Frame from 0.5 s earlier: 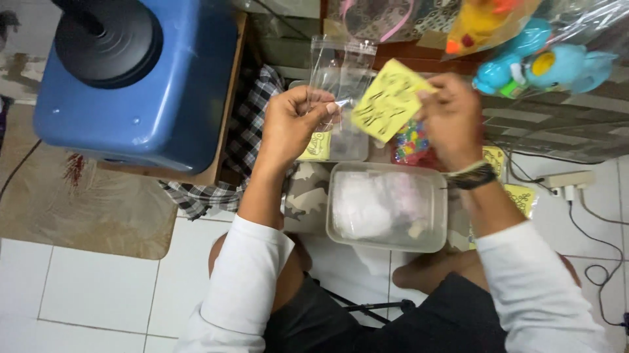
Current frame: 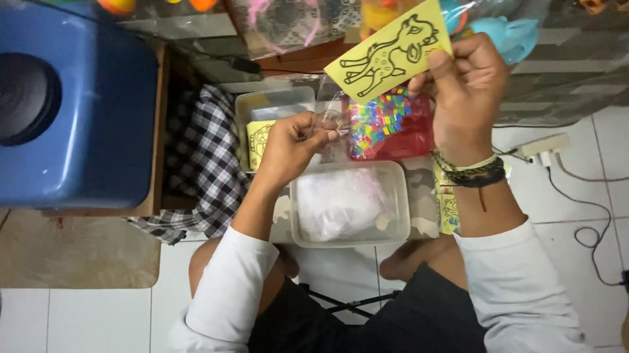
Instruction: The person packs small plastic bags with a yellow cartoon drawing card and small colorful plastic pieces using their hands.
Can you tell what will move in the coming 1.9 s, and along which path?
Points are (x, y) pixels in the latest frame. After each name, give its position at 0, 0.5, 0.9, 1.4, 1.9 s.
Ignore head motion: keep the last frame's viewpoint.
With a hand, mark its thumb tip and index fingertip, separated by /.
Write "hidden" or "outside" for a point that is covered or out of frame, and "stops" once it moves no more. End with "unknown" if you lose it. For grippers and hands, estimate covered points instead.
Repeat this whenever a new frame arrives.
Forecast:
yellow deer drawing card: (389, 53) (392, 81) (372, 101) (342, 146) (342, 129)
small clear plastic bag: (360, 110) (375, 122) (376, 125) (358, 102) (355, 92)
left hand: (332, 135)/(333, 131) (348, 142)/(352, 134) (348, 141)/(352, 134) (345, 140)/(345, 132) (337, 138)/(335, 132)
right hand: (433, 54)/(443, 56) (430, 72)/(438, 69) (406, 85)/(409, 71) (367, 135)/(367, 122) (368, 117)/(373, 115)

